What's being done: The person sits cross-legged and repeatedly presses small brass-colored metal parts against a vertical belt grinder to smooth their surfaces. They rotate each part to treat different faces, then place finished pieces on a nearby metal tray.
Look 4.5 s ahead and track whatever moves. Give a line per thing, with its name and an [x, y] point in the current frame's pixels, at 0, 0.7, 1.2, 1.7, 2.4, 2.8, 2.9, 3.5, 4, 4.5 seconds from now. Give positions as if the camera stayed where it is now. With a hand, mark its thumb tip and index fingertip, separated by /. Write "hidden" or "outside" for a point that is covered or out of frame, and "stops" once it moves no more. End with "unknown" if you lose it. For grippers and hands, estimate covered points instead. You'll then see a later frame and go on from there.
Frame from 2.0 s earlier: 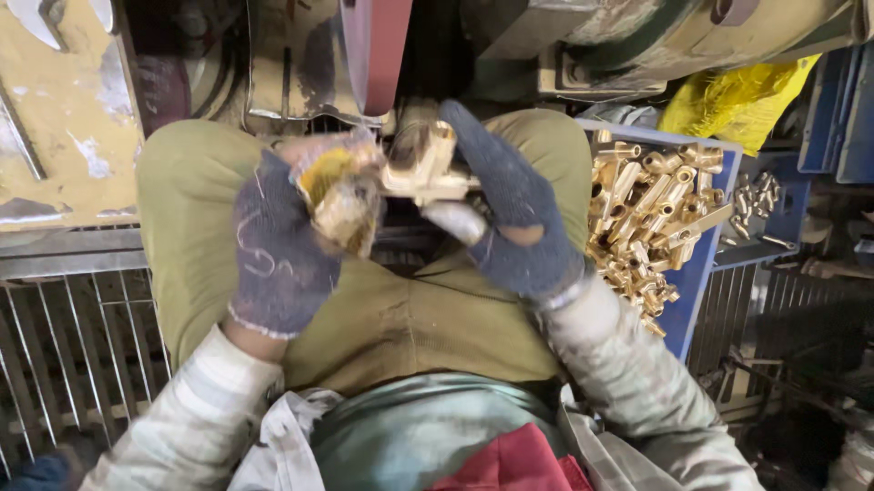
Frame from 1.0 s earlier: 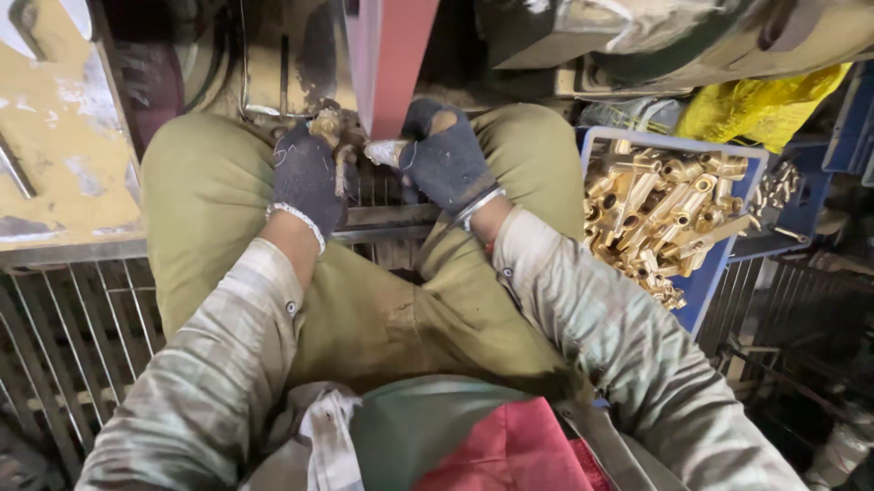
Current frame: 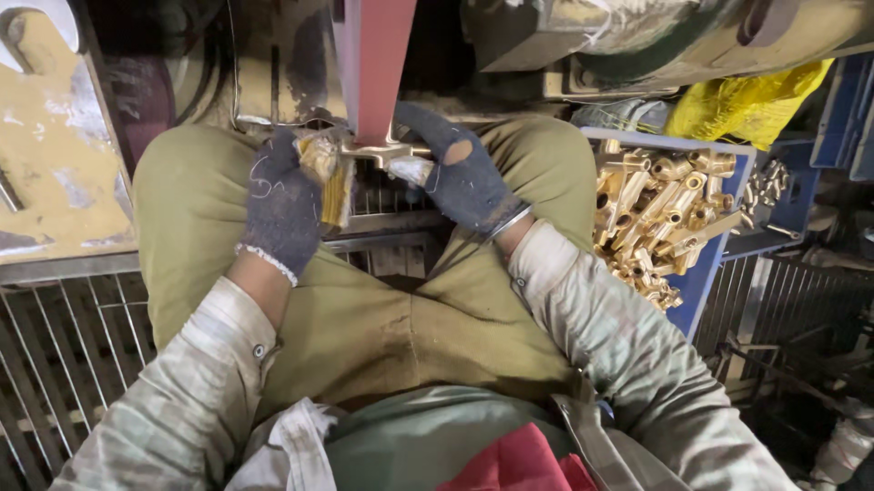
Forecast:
brass valve fitting: [382, 151] [382, 158] [396, 147] [419, 162] [425, 250] [388, 149] [373, 136] [350, 135] [370, 182] [388, 167]
left hand: [317, 164]/[320, 145] [327, 172]/[318, 145] [322, 178]/[312, 144] [357, 178]/[350, 153] [376, 268]/[361, 228] [345, 155]/[335, 131] [326, 147]/[320, 122] [316, 144]/[319, 128] [314, 182]/[317, 168] [338, 179]/[333, 147]
right hand: [392, 160]/[395, 106] [386, 155]/[392, 110] [404, 159]/[402, 112] [431, 192]/[423, 129] [446, 269]/[470, 224] [406, 154]/[432, 127] [390, 147]/[419, 124] [382, 144]/[394, 137] [425, 203]/[422, 180] [435, 179]/[440, 157]

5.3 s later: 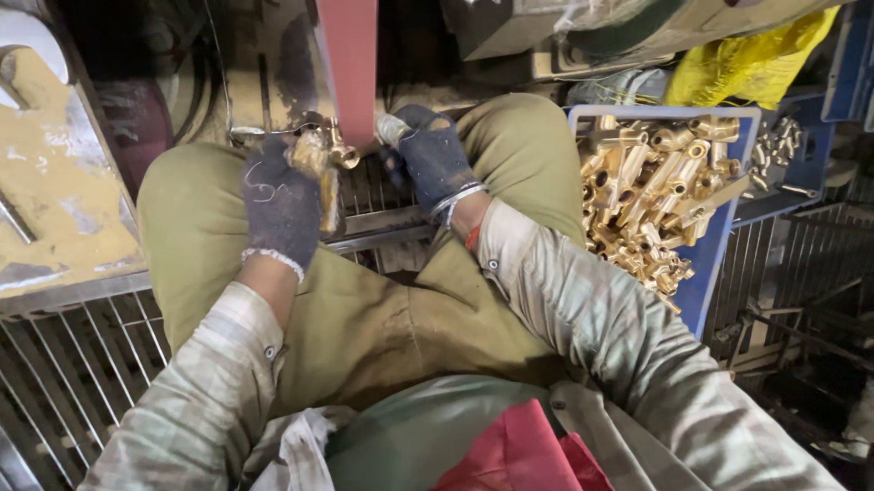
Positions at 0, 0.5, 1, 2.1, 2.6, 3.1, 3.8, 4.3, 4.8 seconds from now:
brass valve fitting: [341, 150] [357, 161] [345, 149] [589, 226] hidden hidden hidden hidden hidden
brass valve fitting: hidden hidden hidden outside outside outside [450, 298] [449, 279] [376, 182]
left hand: [296, 167]/[297, 146] [307, 185]/[308, 154] [282, 174]/[289, 146] [239, 233]/[202, 203] outside outside [379, 301]/[390, 261] [398, 299]/[401, 255] [352, 173]/[348, 158]
right hand: [380, 120]/[383, 137] [392, 178]/[398, 148] [374, 151]/[381, 132] [601, 272]/[594, 219] [613, 295]/[658, 253] [616, 274]/[663, 232] [532, 322]/[458, 267] [447, 300]/[443, 225] [371, 226]/[368, 163]

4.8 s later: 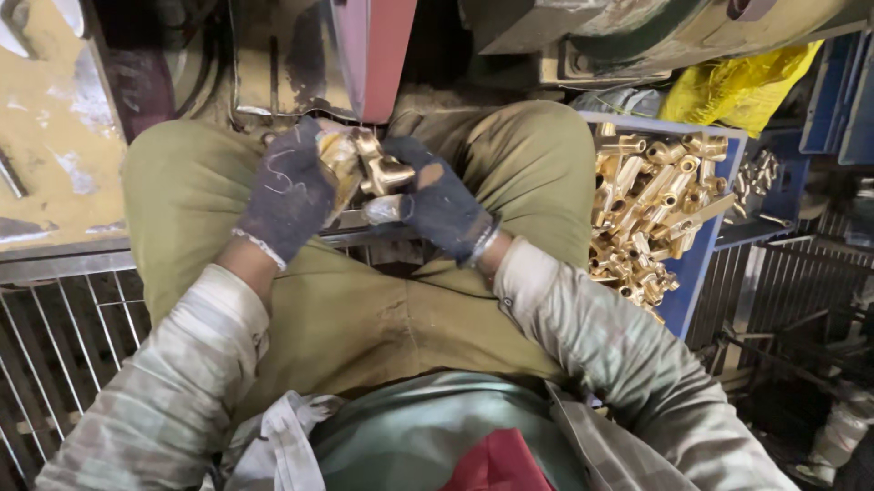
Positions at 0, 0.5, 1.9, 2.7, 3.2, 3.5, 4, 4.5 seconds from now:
brass valve fitting: [378, 166] [372, 163] [450, 335] [385, 178] [367, 165] [366, 162] [413, 192] [428, 270]
left hand: [354, 158]/[351, 143] [347, 154]/[343, 132] [437, 353]/[447, 273] [357, 193]/[362, 161] [349, 189]/[355, 161] [356, 188]/[362, 165] [363, 192]/[378, 184] [364, 246]/[374, 215]
right hand: [370, 211]/[370, 151] [365, 201]/[356, 162] [475, 378]/[431, 296] [382, 220]/[391, 141] [366, 190]/[366, 136] [372, 169]/[375, 146] [413, 240]/[418, 171] [453, 315]/[424, 249]

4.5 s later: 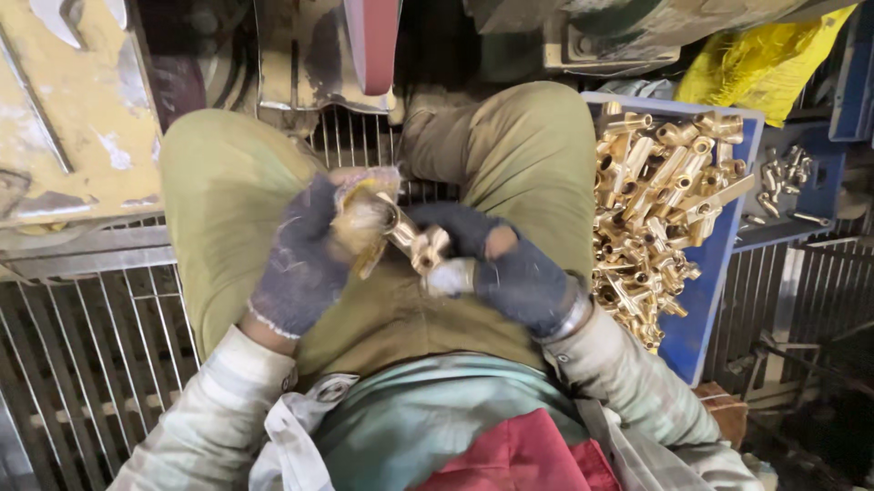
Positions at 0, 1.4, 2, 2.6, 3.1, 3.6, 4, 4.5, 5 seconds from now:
brass valve fitting: [408, 235] [338, 119] [379, 123] [362, 110] [373, 112] [400, 115] [360, 102] [365, 113] [365, 109]
left hand: [350, 214]/[360, 184] [317, 155]/[319, 147] [337, 152]/[306, 99] [342, 129]/[334, 107] [334, 124]/[327, 115] [363, 153]/[348, 113] [341, 123]/[323, 93] [331, 122]/[312, 112] [323, 126]/[315, 114]
right hand: [435, 281]/[408, 217] [350, 122]/[360, 115] [403, 140]/[407, 73] [380, 89]/[372, 59] [392, 75]/[384, 92] [435, 120]/[424, 82] [390, 97]/[382, 63] [384, 81]/[378, 100] [392, 91]/[387, 86]

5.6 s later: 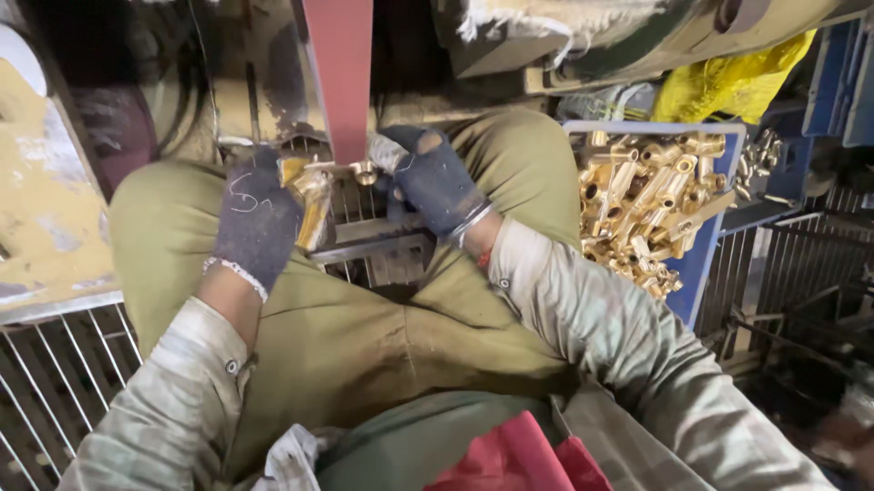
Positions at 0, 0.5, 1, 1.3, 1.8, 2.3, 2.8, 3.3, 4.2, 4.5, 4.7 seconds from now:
brass valve fitting: [347, 169] [378, 209] [398, 343] [383, 306] [333, 191] [317, 177] [316, 188] [345, 199] [332, 177] [340, 170] [341, 174]
left hand: [309, 192]/[308, 177] [336, 236]/[309, 208] [365, 318]/[356, 276] [345, 346]/[323, 285] [284, 216]/[278, 184] [284, 195]/[274, 169] [300, 189]/[286, 164] [293, 220]/[290, 181] [271, 211]/[282, 177] [281, 200]/[276, 174] [303, 205]/[299, 183]
right hand: [363, 154]/[344, 133] [395, 235]/[383, 178] [435, 422]/[391, 252] [416, 315]/[428, 265] [344, 197]/[357, 165] [336, 188]/[361, 176] [341, 195]/[349, 192] [392, 209]/[392, 178] [373, 157]/[368, 159] [386, 159]/[383, 168] [386, 163]/[384, 186]

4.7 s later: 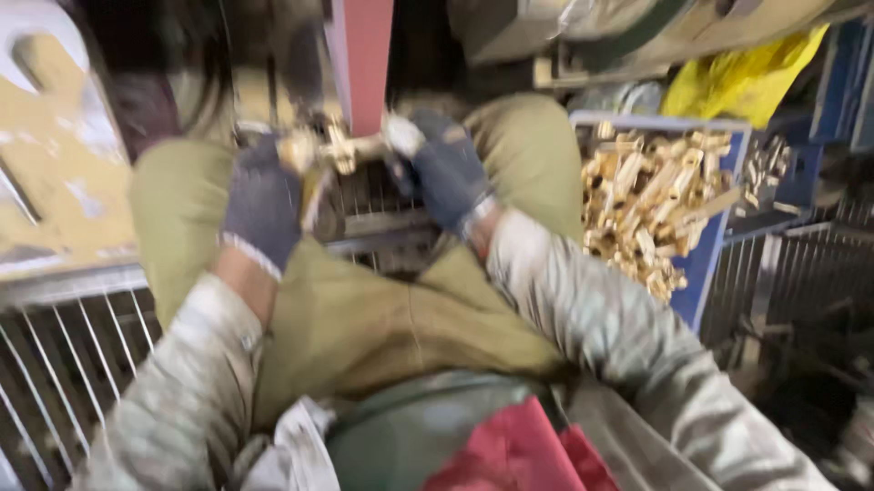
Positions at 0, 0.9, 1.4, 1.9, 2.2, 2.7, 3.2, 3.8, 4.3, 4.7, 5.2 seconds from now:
brass valve fitting: hidden outside outside [420, 307] [422, 283] [403, 204] [362, 173] [362, 166] [379, 200] [445, 303] [401, 226]
left hand: [311, 179]/[307, 157] outside outside [325, 275]/[325, 247] [360, 285]/[383, 259] [364, 221]/[359, 187] [334, 157]/[336, 157] [329, 171]/[334, 163] [339, 190]/[343, 165] [450, 324]/[446, 247] [363, 241]/[374, 186]
right hand: [393, 131]/[391, 155] [592, 249]/[627, 211] [579, 259]/[610, 212] [434, 328]/[411, 254] [439, 304]/[434, 249] [386, 242]/[392, 187] [355, 209]/[347, 176] [362, 182]/[350, 175] [385, 253]/[377, 204] [447, 349]/[435, 268] [406, 267]/[408, 209]

